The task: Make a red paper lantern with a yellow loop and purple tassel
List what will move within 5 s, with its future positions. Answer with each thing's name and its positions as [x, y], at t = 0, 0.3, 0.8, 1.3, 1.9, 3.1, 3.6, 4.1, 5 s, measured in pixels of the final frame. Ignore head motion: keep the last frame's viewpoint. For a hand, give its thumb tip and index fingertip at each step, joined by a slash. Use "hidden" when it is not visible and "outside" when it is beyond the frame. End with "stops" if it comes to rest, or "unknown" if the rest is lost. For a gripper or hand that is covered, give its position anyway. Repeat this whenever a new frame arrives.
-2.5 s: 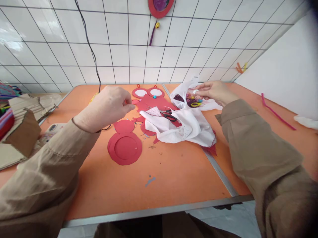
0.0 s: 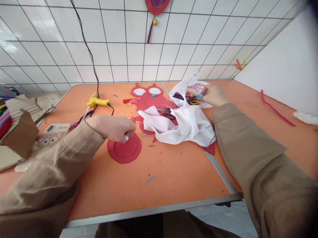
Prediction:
silver jingle bell: [126, 138] [129, 129] [139, 125] [150, 121] [171, 95] hidden hidden hidden hidden
blue jingle bell: [201, 97] [200, 87] [186, 80] [144, 122] [130, 139] hidden [148, 140] [137, 138] [123, 143]
dark purple tassel: hidden hidden hidden hidden hidden hidden hidden [194, 93] [164, 124]
purple tassel with loop: hidden hidden hidden hidden hidden hidden hidden [194, 93] [170, 122]
left hand: [123, 138]/[125, 138] [126, 130]/[128, 133] [147, 118]/[150, 118] [143, 105]/[153, 114] [139, 136]/[144, 139] [113, 157]/[117, 159] [154, 142]/[155, 140] [140, 135]/[138, 135] [144, 145]/[140, 145]
right hand: [200, 99]/[201, 95] [199, 90]/[200, 89] [187, 83]/[185, 82] [152, 121]/[148, 119] [170, 97]/[169, 97] [194, 87]/[193, 87] unknown

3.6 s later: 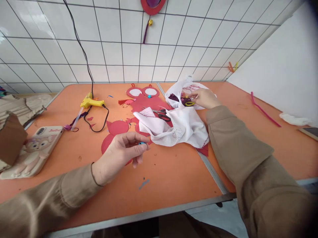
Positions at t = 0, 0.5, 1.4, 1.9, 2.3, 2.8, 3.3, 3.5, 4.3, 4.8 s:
blue jingle bell: [142, 143] [131, 142] [118, 146] [115, 145] [113, 145] [108, 143] [104, 142] [105, 143] [112, 152] [112, 154]
dark purple tassel: hidden [189, 94] [159, 126] [123, 163] [126, 158] [118, 167] [117, 145] [117, 146] [123, 155] [123, 160]
purple tassel with loop: hidden [189, 94] [165, 124] [138, 157] [138, 157] [138, 157] [138, 148] [146, 132] hidden hidden
left hand: [149, 146]/[149, 143] [134, 138]/[133, 139] [139, 148]/[135, 148] [136, 151]/[123, 161] [134, 145]/[132, 145] [137, 159]/[130, 160] [117, 129]/[110, 137] [117, 129]/[112, 137] [125, 138]/[120, 145] [127, 141]/[120, 149]

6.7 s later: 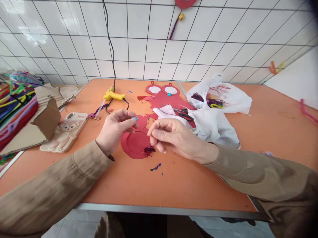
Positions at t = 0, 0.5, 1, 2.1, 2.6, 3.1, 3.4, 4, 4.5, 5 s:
blue jingle bell: [136, 119] [133, 119] [141, 123] hidden hidden hidden hidden [137, 135] hidden hidden
dark purple tassel: [150, 150] [149, 163] [153, 154] [153, 153] stops
left hand: [139, 120]/[135, 117] [137, 122]/[137, 117] [143, 122]/[142, 118] [146, 136]/[153, 127] [147, 137]/[154, 136] [145, 135]/[146, 141] [145, 133]/[140, 140] [146, 137]/[144, 141] [151, 134]/[144, 137] [153, 131]/[145, 139]
right hand: [149, 133]/[153, 138] [144, 153]/[144, 153] [155, 130]/[152, 132] [148, 135]/[154, 135] [146, 136]/[153, 136] [145, 139]/[153, 136] [146, 136]/[149, 134] [150, 136]/[151, 133] [145, 136]/[151, 133] [146, 137]/[149, 135]

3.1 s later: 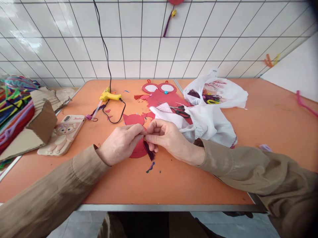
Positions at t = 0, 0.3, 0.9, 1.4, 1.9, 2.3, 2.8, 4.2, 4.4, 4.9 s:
blue jingle bell: hidden hidden [133, 135] hidden hidden hidden [131, 135] [138, 136] [138, 129] [138, 126]
left hand: [141, 134]/[143, 140] [141, 132]/[136, 139] [142, 136]/[140, 140] [147, 132]/[141, 136] [149, 130]/[141, 138] [148, 130]/[140, 140] [152, 132]/[140, 139] [143, 131]/[145, 132] [139, 133]/[146, 124] [145, 132]/[144, 120]
right hand: [141, 138]/[149, 134] [142, 135]/[145, 133] [146, 135]/[147, 132] [141, 135]/[147, 132] [142, 136]/[145, 133] [142, 134]/[145, 134] [144, 133]/[145, 136] [149, 132]/[153, 136] stops

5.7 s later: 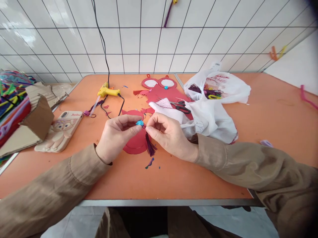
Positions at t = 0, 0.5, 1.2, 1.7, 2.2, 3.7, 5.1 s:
blue jingle bell: [140, 124] [140, 127] [139, 128] [131, 126] hidden [140, 129] [138, 128]
left hand: [147, 129]/[142, 119] [151, 136]/[142, 127] [152, 134]/[144, 125] [140, 129]/[142, 123] [142, 127]/[141, 138] [149, 135]/[148, 122] [142, 133]/[142, 127]

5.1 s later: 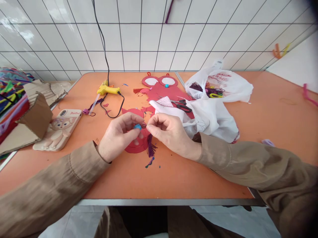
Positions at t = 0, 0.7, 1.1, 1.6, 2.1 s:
blue jingle bell: [138, 127] [129, 130] stops
left hand: [143, 132]/[142, 125] [142, 127]/[141, 134] [140, 125]/[134, 138] [150, 129]/[142, 144] [150, 131]/[141, 138]
right hand: [146, 126]/[150, 131] [146, 128]/[148, 132] [144, 131]/[142, 131] [141, 134]/[143, 133] [147, 133]/[150, 137]

